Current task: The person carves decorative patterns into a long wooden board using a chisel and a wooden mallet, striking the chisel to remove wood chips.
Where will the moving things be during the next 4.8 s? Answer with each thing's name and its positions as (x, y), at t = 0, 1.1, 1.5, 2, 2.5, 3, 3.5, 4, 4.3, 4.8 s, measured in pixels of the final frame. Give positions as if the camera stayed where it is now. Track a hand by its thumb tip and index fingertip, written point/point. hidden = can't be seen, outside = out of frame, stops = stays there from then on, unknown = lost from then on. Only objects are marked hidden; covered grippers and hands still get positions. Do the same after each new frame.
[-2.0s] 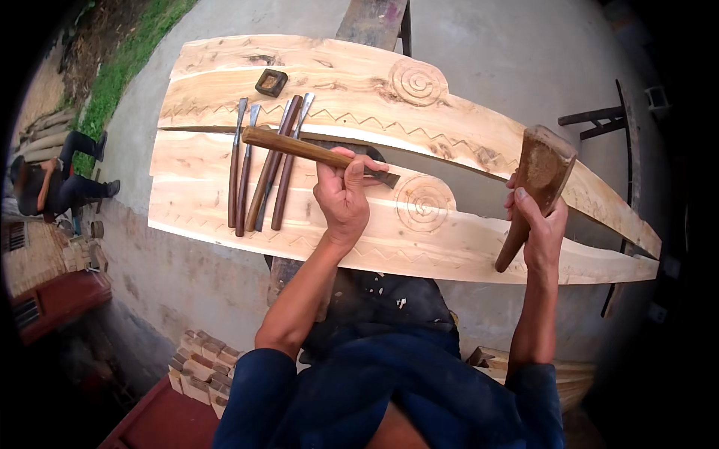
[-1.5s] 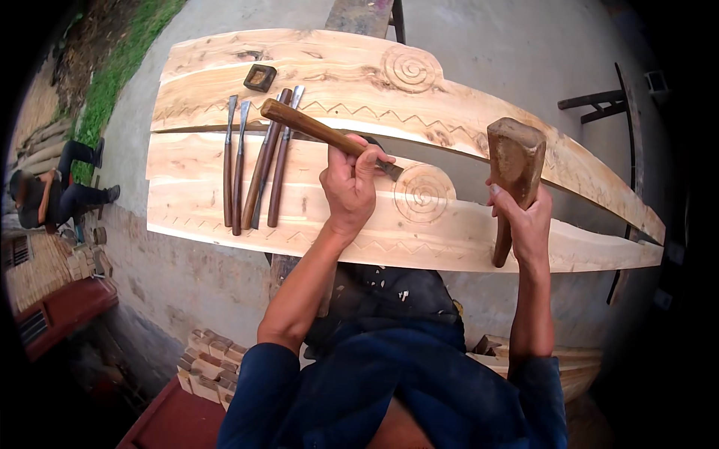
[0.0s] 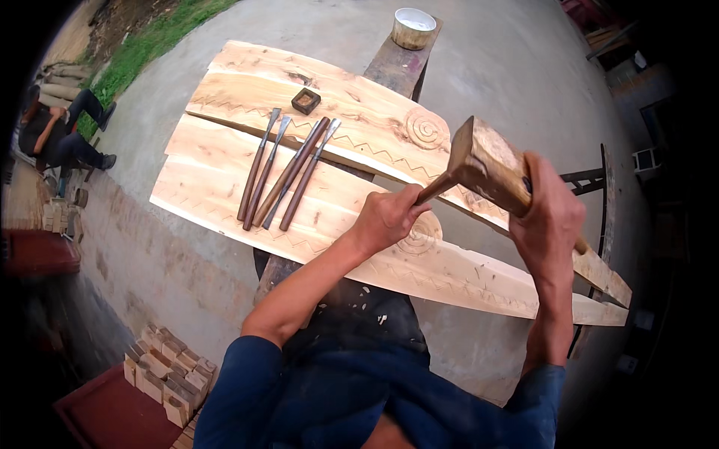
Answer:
chisel with light brown wooden handle: (425, 194) (383, 118) (382, 146) (390, 146) (428, 169) (436, 179) (357, 173) (364, 170) (363, 173) (408, 186)
wooden mallet: (511, 185) (509, 256) (492, 259) (470, 263) (495, 224) (524, 171) (519, 229) (507, 226) (499, 224) (603, 179)
left hand: (427, 209)/(418, 199) (417, 147)/(410, 147) (404, 165)/(401, 160) (413, 170)/(408, 163) (435, 185)/(426, 178) (439, 197)/(429, 187) (386, 189)/(379, 182) (392, 188)/(385, 182) (394, 190)/(386, 183) (417, 200)/(410, 189)
right hand: (532, 196)/(528, 161) (486, 263)/(493, 259) (472, 266)/(477, 264) (450, 274)/(459, 268) (475, 240)/(494, 220) (539, 187)/(550, 152) (492, 240)/(503, 229) (479, 241)/(494, 220) (474, 240)/(491, 219) (573, 171)/(579, 154)

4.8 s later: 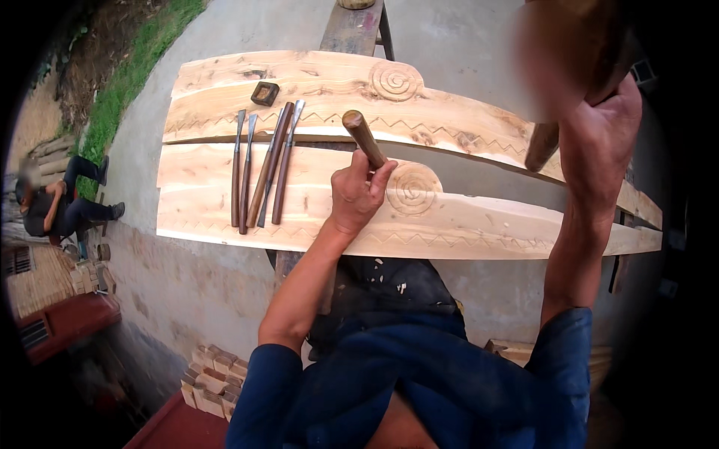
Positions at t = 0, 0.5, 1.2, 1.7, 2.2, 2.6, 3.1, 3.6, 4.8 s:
chisel with light brown wooden handle: (372, 152) (366, 160) (380, 152) (383, 147) (325, 196) (312, 185) (314, 185) (324, 169) (339, 167)
wooden mallet: (573, 73) (437, 119) (470, 58) (668, 104) (534, 159) (480, 208) (474, 206) (452, 172) outside
left hand: (386, 163)/(374, 154) (398, 156)/(385, 138) (416, 132)/(384, 165) (411, 131)/(388, 163) (329, 161)/(337, 201) (302, 149)/(323, 189) (299, 149)/(317, 189) (328, 129)/(334, 173) (362, 124)/(356, 163)
right hand: (530, 73)/(533, 53) (445, 113)/(433, 87) (494, 76)/(483, 34) (602, 51)/(615, 28) (510, 161)/(509, 150) (466, 207)/(467, 212) (460, 208)/(465, 211) (436, 191)/(447, 169) (395, 43)/(392, 15)

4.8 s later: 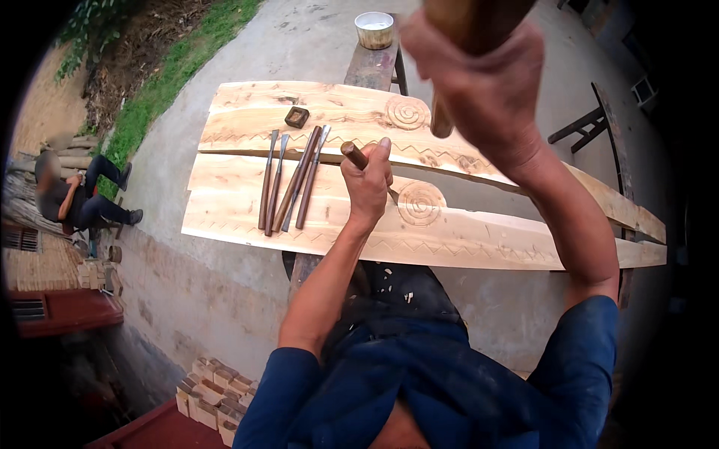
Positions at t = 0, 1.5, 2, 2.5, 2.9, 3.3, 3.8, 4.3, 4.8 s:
chisel with light brown wooden handle: (370, 172) (349, 197) (353, 195) (362, 171) (367, 172) (393, 170) (397, 175) (400, 179) (406, 179)
wooden mallet: (466, 34) (480, 229) (480, 229) (478, 229) (478, 228) (492, 130) (453, 156) (466, 141) (612, 88)
left hand: (390, 138)/(384, 170) (331, 162)/(348, 200) (341, 163)/(354, 199) (363, 134)/(366, 171) (370, 135)/(373, 174) (416, 146)/(403, 180) (436, 164)/(432, 153) (440, 162)/(416, 187) (437, 164)/(412, 189)
right hand: (415, 70)/(412, 52) (465, 241)/(474, 234) (465, 241)/(474, 234) (465, 239)/(473, 233) (464, 239)/(472, 232) (480, 165)/(494, 124) (487, 161)/(479, 138) (500, 140)/(501, 120) (567, 86)/(581, 86)

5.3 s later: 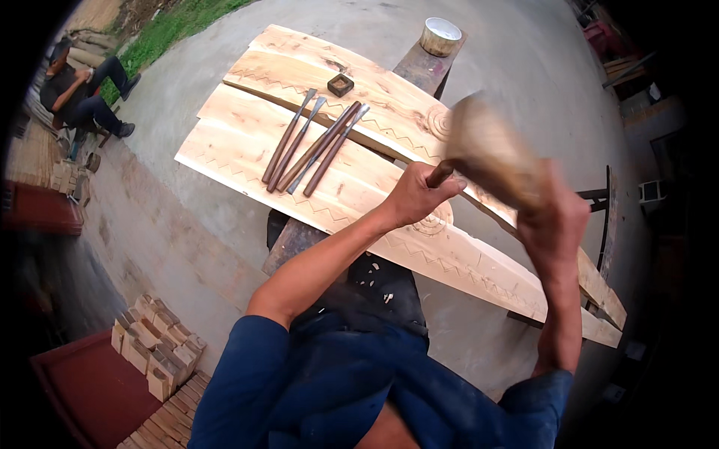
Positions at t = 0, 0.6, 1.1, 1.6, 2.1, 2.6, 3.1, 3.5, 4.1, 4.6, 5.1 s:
chisel with light brown wooden handle: (428, 184) (374, 180) (380, 198) (389, 198) (398, 198) (424, 187) (429, 189) (433, 193) (415, 167) (344, 195) (344, 210)
wooden mallet: (511, 168) (479, 266) (468, 258) (466, 258) (467, 256) (595, 218) (492, 189) (488, 188) (504, 207) (502, 255) (503, 253)
left hand: (460, 184)/(433, 197) (384, 146)/(377, 184) (379, 164)/(375, 202) unknown
right hand: (539, 188)/(540, 188) (451, 272)/(460, 270) (445, 269)/(458, 266) (444, 270)/(456, 266) (445, 271)/(459, 265) (531, 204)/(547, 192) (519, 207)/(530, 199) (536, 196)/(550, 191) (495, 231)/(512, 224) (492, 270)/(514, 261) (389, 262)/(405, 235)

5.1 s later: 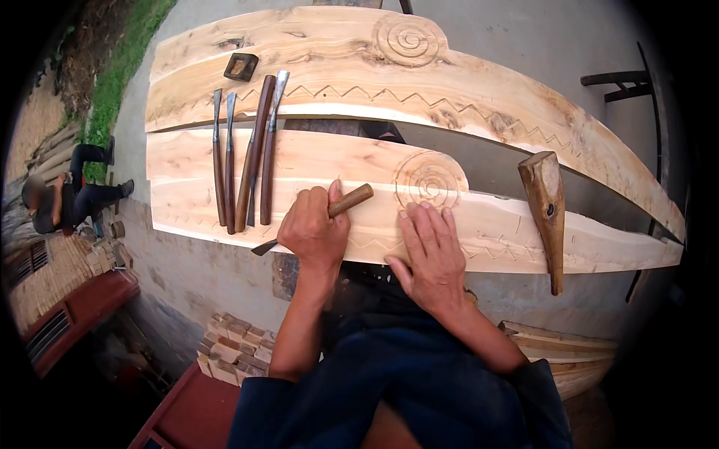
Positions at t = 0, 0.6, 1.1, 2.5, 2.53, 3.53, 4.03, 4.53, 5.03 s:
chisel with light brown wooden handle: (313, 219) (253, 300) (324, 253) (327, 243) (328, 244) (400, 220) (419, 211) (438, 208) (458, 195)
wooden mallet: (548, 213) (547, 216) (544, 215) (544, 214) (545, 214) (583, 391) (532, 278) hidden (653, 247)
left hand: (337, 184)/(325, 209) (240, 265)/(272, 279) (268, 227)/(318, 254) (279, 216)/(324, 244) (285, 218)/(328, 244) (450, 218)/(423, 226) (463, 208)/(446, 213) (474, 206)/(441, 213) (499, 197)/(449, 201)
right hand: (395, 256)/(404, 219) (535, 222)/(562, 197) (529, 214)/(559, 191) (530, 214)/(559, 191) (530, 215)/(559, 191) (528, 340)/(636, 344) (583, 268)/(607, 244) unknown

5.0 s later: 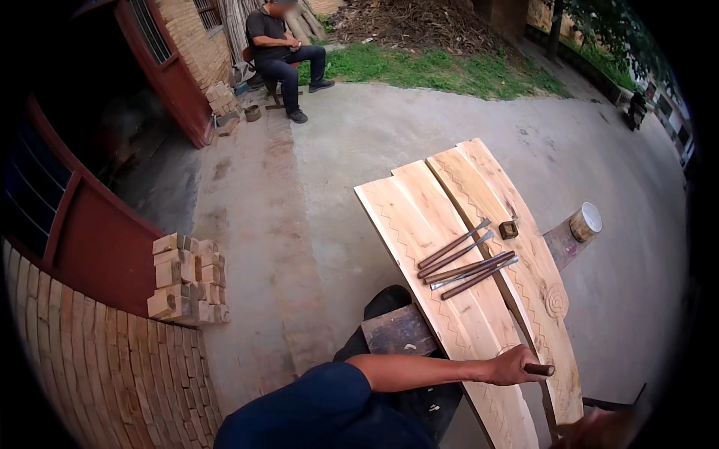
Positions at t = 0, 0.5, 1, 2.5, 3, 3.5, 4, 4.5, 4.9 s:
chisel with light brown wooden handle: (528, 368) (521, 370) (509, 324) (510, 337) (528, 364) (509, 360) (517, 372) (517, 374) (504, 334)
wooden mallet: (595, 403) (558, 394) (507, 426) (502, 419) (503, 416) (525, 405) (562, 387) (606, 417) (552, 417)
left hand: (543, 377)/(521, 369) (537, 382)/(516, 374) (525, 306)/(505, 330) (531, 330)/(506, 349) (539, 381)/(515, 376) (527, 370)/(502, 371) (533, 382)/(511, 378) (529, 385)/(522, 384) (524, 338)/(501, 352)
right hand: (569, 406)/(598, 387) (559, 414)/(573, 404) (498, 419)/(497, 422) (494, 413)/(500, 414) (495, 411)/(503, 412) (510, 408)/(528, 408) (580, 410)/(589, 403) (590, 413)/(602, 405) (533, 416)/(548, 413)

